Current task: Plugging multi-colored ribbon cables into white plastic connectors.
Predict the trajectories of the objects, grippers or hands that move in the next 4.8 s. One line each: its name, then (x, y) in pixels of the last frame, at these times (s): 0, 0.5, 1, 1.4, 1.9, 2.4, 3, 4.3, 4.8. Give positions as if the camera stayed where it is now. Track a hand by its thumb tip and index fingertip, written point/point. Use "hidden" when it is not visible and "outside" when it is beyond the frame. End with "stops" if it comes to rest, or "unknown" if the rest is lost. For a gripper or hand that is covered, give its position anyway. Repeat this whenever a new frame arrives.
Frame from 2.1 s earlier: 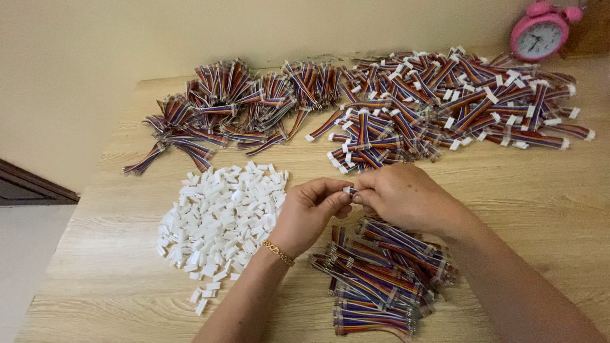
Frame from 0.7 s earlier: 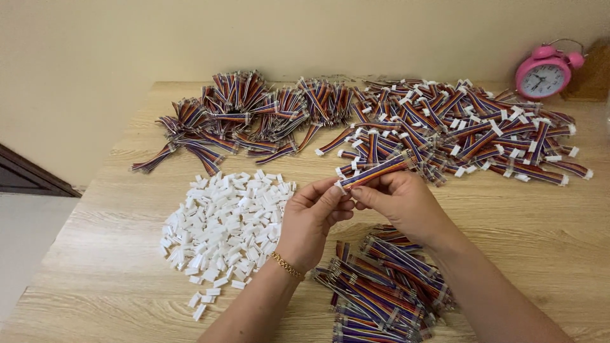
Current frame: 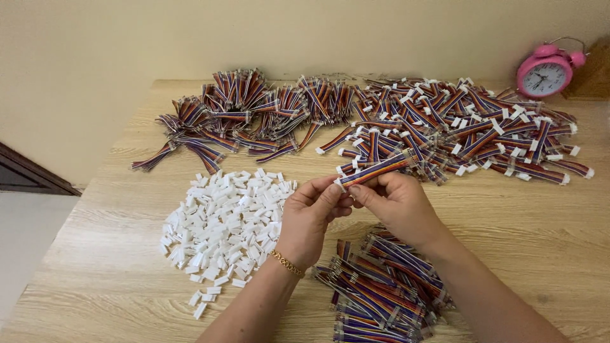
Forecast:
multi-colored ribbon cable: (378, 169) (373, 172) (379, 175) (373, 171) (373, 196) (374, 201) (378, 186) (398, 191) (398, 191)
white plastic connector: (340, 185) (337, 184) (338, 183) (333, 180) (349, 192) (357, 197) (364, 183) hidden hidden
multi-colored ribbon cable: hidden hidden hidden hidden hidden hidden hidden (424, 225) (443, 185)
left hand: (336, 187)/(339, 178) (332, 187)/(336, 179) (335, 188)/(338, 178) (328, 182)/(332, 175) (346, 197)/(353, 186) (356, 199)/(361, 187) (362, 190)/(364, 179) (355, 201)/(360, 186) (371, 200)/(380, 180)
right hand: (349, 189)/(349, 196) (348, 187)/(346, 195) (346, 193)/(343, 197) (360, 200)/(358, 200) (372, 200)/(370, 185) (365, 211)/(370, 213) (378, 196)/(385, 201) (456, 233)/(452, 229) (484, 187)/(475, 175)

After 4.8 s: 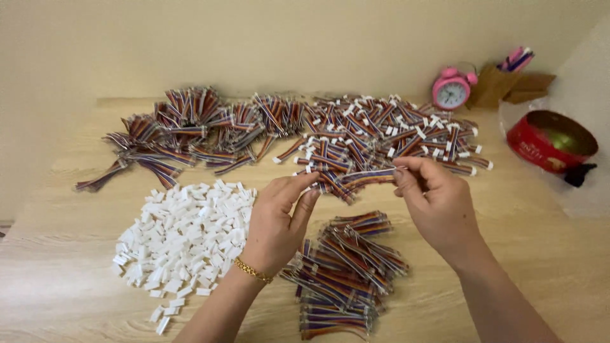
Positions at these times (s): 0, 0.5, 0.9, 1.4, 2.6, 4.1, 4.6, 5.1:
multi-colored ribbon cable: (370, 176) (325, 199) (320, 206) (320, 206) (330, 196) (318, 209) (316, 191) (316, 193)
left hand: (314, 193)/(320, 175) (329, 201)/(333, 190) (318, 204)/(324, 203) (324, 212)/(324, 210) (316, 217)/(320, 219) (310, 207)/(315, 216) (310, 198)/(307, 191) (307, 196)/(310, 194)
right hand: (398, 175)/(392, 166) (339, 179)/(329, 173) (328, 183)/(315, 180) (328, 189)/(317, 192) (348, 178)/(336, 166) (326, 202)/(325, 217) (322, 194)/(320, 207) (323, 202)/(318, 207)

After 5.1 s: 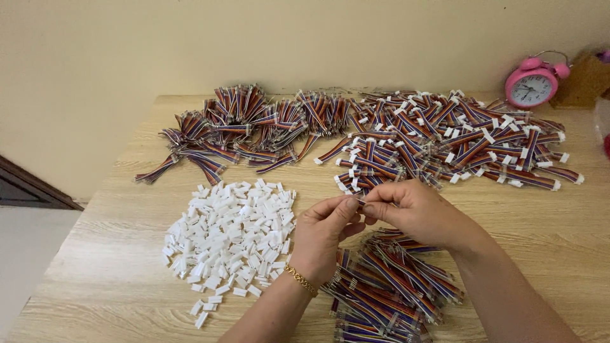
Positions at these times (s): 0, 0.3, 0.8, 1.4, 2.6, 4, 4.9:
multi-colored ribbon cable: (362, 201) (363, 199) (379, 203) (374, 200) (359, 212) stops
left hand: (352, 204)/(356, 201) (354, 200)/(357, 200) (283, 184)/(280, 180) (305, 193)/(301, 189) (336, 202)/(345, 193) (344, 207)/(348, 197) (342, 206)/(347, 210)
right hand: (370, 212)/(364, 216) (367, 206)/(361, 209) (373, 197)/(372, 208) (374, 201)/(373, 212) (369, 218)/(367, 229) (377, 216)/(378, 230) (376, 210)/(376, 230)

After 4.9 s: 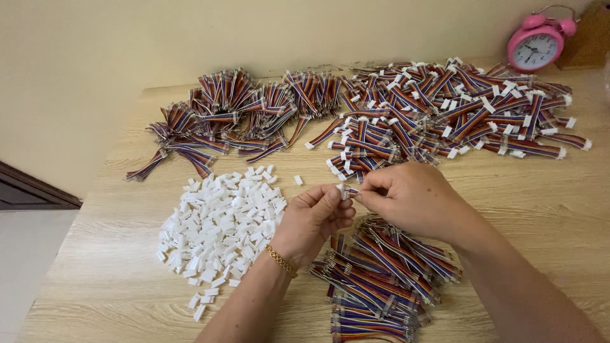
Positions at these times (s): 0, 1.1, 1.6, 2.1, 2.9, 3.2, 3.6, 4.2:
right hand: (368, 192)/(369, 212) (363, 197)/(360, 202) (367, 192)/(362, 206) (366, 194)/(368, 209) (372, 196)/(364, 212) (366, 198)/(363, 203) stops

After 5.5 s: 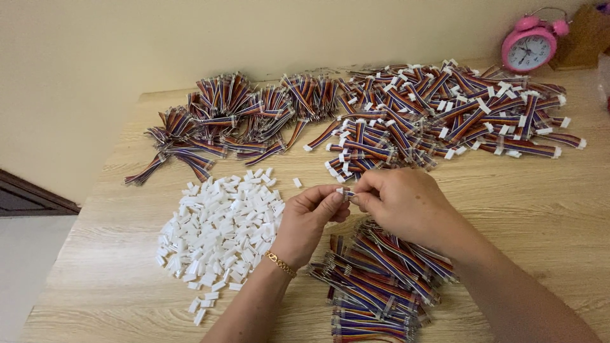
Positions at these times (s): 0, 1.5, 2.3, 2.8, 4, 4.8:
multi-colored ribbon cable: (352, 194) (353, 197) (353, 198) (353, 197) (383, 179) hidden
multi-colored ribbon cable: hidden hidden hidden hidden (404, 211) (393, 199)
left hand: (337, 195)/(342, 190) (342, 199)/(346, 192) (341, 201)/(347, 194) (344, 201)/(348, 192) (355, 212)/(361, 198) (380, 207)/(388, 201)
right hand: (360, 199)/(361, 203) (365, 198)/(370, 209) (364, 200)/(362, 208) (363, 201)/(364, 211) (428, 215)/(436, 209) (400, 184)/(392, 175)

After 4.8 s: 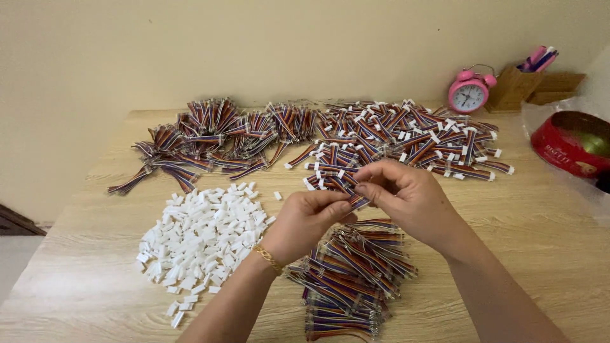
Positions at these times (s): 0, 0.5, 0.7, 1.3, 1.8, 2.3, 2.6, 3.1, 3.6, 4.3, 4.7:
multi-colored ribbon cable: (356, 201) (337, 231) (345, 211) (344, 219) (333, 225) (330, 226) (329, 226) (327, 194) (323, 197) (320, 197) (327, 198)
left hand: (346, 208)/(353, 205) (313, 195)/(327, 205) (344, 222)/(346, 218) (330, 238)/(334, 239) (323, 239)/(328, 245) (320, 236)/(324, 239) (324, 234)/(326, 238) (328, 202)/(326, 196) (318, 200)/(323, 202) (300, 189)/(302, 187) (277, 205)/(274, 196)
right hand: (362, 188)/(356, 181) (358, 209)/(355, 211) (353, 205)/(353, 210) (360, 203)/(355, 206) (342, 218)/(336, 211) (346, 222)/(348, 234) (339, 225)/(341, 237) (331, 199)/(327, 209) (328, 205)/(325, 212) (326, 201)/(323, 211) (332, 202)/(330, 211)

